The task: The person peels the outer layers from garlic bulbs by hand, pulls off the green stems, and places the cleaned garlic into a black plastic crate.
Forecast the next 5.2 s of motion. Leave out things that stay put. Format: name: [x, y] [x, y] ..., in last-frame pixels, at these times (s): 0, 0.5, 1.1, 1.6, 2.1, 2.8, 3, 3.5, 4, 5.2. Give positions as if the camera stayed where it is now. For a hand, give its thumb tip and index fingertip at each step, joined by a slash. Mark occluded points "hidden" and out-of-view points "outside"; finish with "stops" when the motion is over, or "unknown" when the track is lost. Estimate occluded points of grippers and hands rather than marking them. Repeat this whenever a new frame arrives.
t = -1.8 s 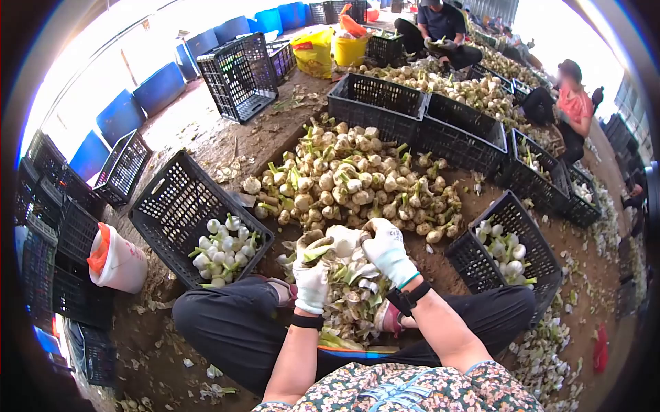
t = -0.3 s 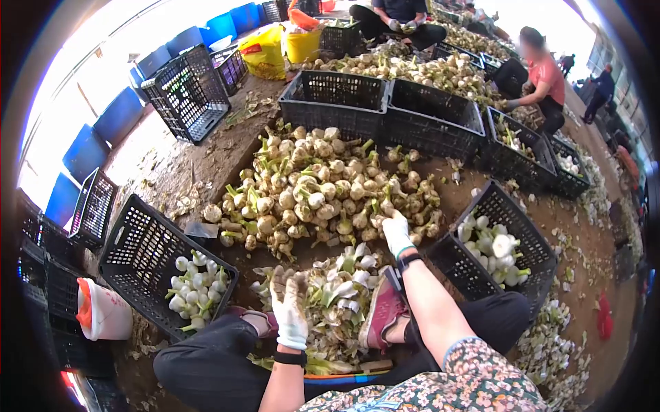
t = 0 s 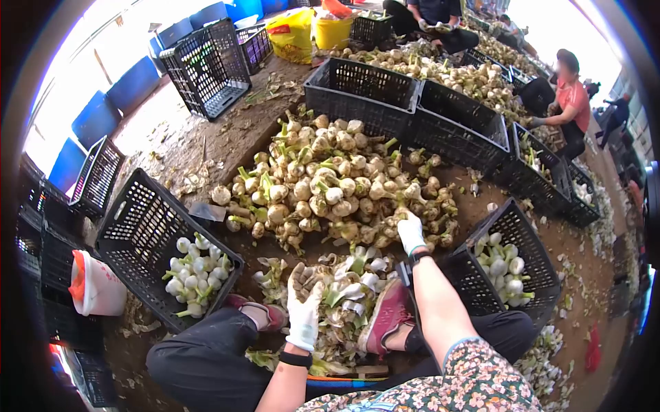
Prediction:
garlic bulb: [402, 214] [321, 289] [307, 307] [304, 310] [304, 298] [294, 310] [298, 312] [307, 313] [278, 302] hidden
left hand: [321, 285]/[302, 265] [334, 309]/[305, 271] [328, 324]/[295, 288] [324, 324]/[289, 291] [308, 313]/[297, 284] [311, 329]/[284, 281] [322, 326]/[291, 283] [320, 326]/[298, 286] [285, 305]/[275, 285] [297, 280]/[297, 273]
right hand: [397, 217]/[396, 211] [335, 274]/[328, 267] [319, 303]/[311, 289] [311, 306]/[304, 291] [331, 296]/[326, 282] [336, 289]/[334, 264] [318, 312]/[314, 296] [323, 307]/[324, 298] [339, 285]/[339, 277] [340, 211]/[349, 199]

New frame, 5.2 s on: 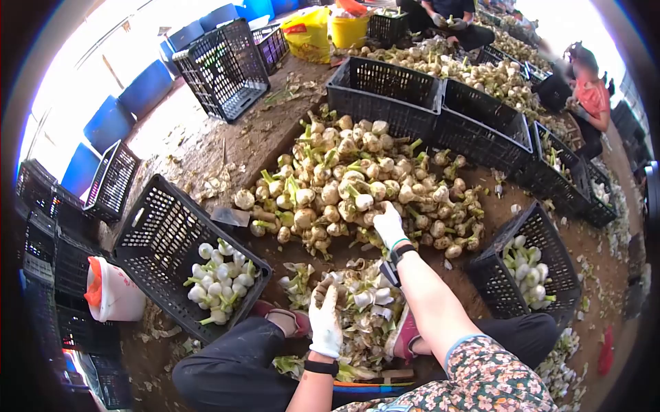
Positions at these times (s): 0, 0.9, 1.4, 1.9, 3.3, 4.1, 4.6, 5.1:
garlic bulb: [373, 216] [361, 315] [355, 318] [348, 336] [310, 303] hidden hidden hidden
garlic bulb: hidden hidden hidden hidden hidden [353, 255] [330, 308] [333, 323]
left hand: [330, 289]/[329, 281] [377, 325]/[352, 300] [357, 323]/[351, 300] [356, 360]/[345, 308] [299, 301]/[308, 285] [336, 290]/[310, 267] [350, 319]/[322, 288] [331, 334]/[317, 304]
right hand: [370, 215]/[379, 203] [372, 312]/[365, 293] [377, 327]/[373, 311] [414, 278]/[408, 270] [379, 282]/[380, 272] [363, 245]/[358, 244] [343, 312]/[337, 298] [354, 325]/[347, 312]

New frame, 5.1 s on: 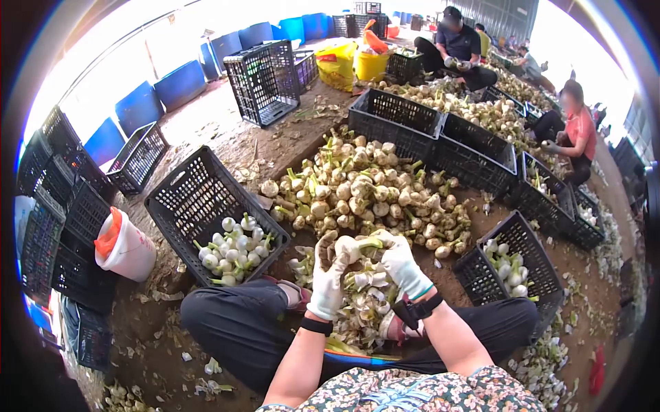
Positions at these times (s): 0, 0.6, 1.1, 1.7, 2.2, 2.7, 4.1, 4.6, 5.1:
garlic bulb: [346, 249] [344, 251] [351, 261] [330, 252] [320, 244] hidden hidden hidden hidden
garlic bulb: hidden hidden hidden hidden hidden [370, 233] [350, 252] [352, 258] [341, 251]
left hand: [346, 252]/[336, 235] [352, 258]/[339, 235] [363, 271]/[350, 237] [335, 252]/[334, 241] [298, 240]/[305, 229] [330, 246]/[317, 234] [358, 262]/[344, 235] [364, 272]/[351, 238] [347, 252]/[335, 238]
right hand: [362, 253]/[357, 242] [397, 235]/[392, 232] [367, 260]/[363, 250] [361, 250]/[363, 241] [367, 297]/[366, 300] [372, 223]/[375, 222] [382, 242]/[376, 237] [368, 260]/[369, 250] [365, 256]/[365, 248]

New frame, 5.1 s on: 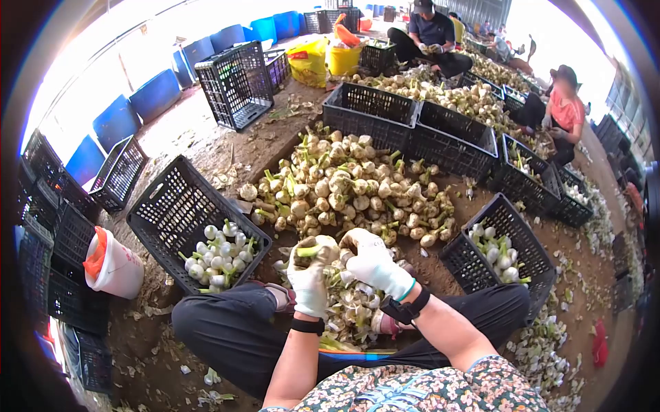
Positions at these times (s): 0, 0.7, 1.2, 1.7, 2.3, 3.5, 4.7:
garlic bulb: [321, 250] [432, 230] hidden hidden hidden hidden hidden
garlic bulb: hidden hidden [368, 237] [336, 253] [334, 250] [331, 257] [321, 254]
left hand: [326, 250]/[314, 237] [317, 243]/[318, 238] [354, 258]/[335, 237] [348, 263]/[329, 241] [335, 252]/[328, 235] [348, 272]/[332, 237] [323, 249]/[318, 239]
right hand: [345, 253]/[344, 245] [430, 220]/[419, 217] [381, 231]/[378, 228] [345, 245]/[343, 238] [357, 255]/[355, 243] [346, 253]/[345, 245] [349, 255]/[349, 247]

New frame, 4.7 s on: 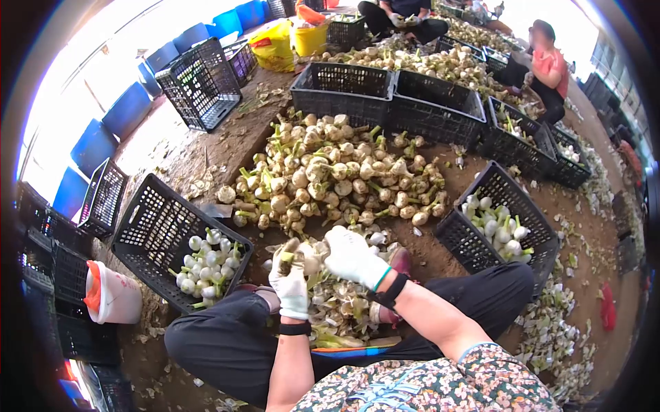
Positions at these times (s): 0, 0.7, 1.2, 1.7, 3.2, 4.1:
garlic bulb: [300, 257] [303, 254] [289, 247] [476, 216] hidden hidden
garlic bulb: [420, 218] [420, 218] [420, 218] [409, 211] [312, 250] [313, 265]
left hand: [300, 253]/[294, 242] [302, 248]/[300, 232] [262, 247]/[269, 235] [293, 243]/[301, 234] [296, 252]/[301, 236] [328, 275]/[302, 237]
right hand: [330, 254]/[330, 245] [341, 237]/[341, 209] [349, 263]/[345, 262] [416, 205]/[413, 203] [329, 250]/[322, 236] [310, 267]/[322, 258]

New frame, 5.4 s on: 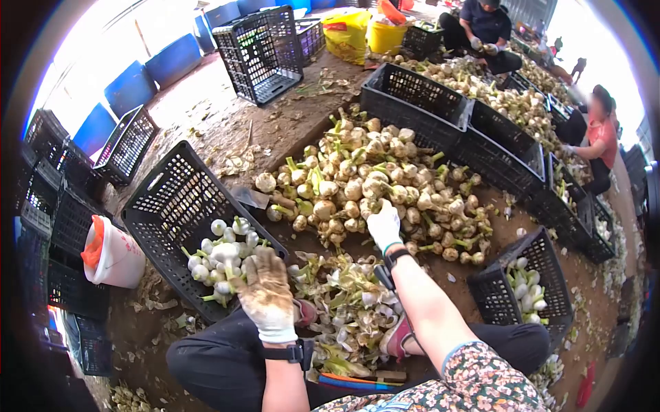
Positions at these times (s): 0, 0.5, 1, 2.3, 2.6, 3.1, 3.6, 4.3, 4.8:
garlic bulb: [375, 206] [337, 270] [356, 300] [359, 318] [359, 321] [330, 303] [352, 297] [341, 303] [410, 279]
left hand: [234, 275]/[251, 256] [333, 277]/[325, 256] [371, 317]/[346, 279] [379, 340]/[359, 285] [381, 335]/[359, 287] [312, 296]/[318, 275] [363, 302]/[352, 285] [335, 305]/[334, 288] [343, 286]/[336, 266]
right hand: [370, 212]/[381, 204] [372, 267]/[366, 258] [371, 294]/[368, 281] [383, 320]/[384, 290] [378, 310]/[378, 299] [389, 280]/[398, 272] [375, 299]/[375, 294] [386, 288]/[388, 277] [433, 260]/[415, 260]

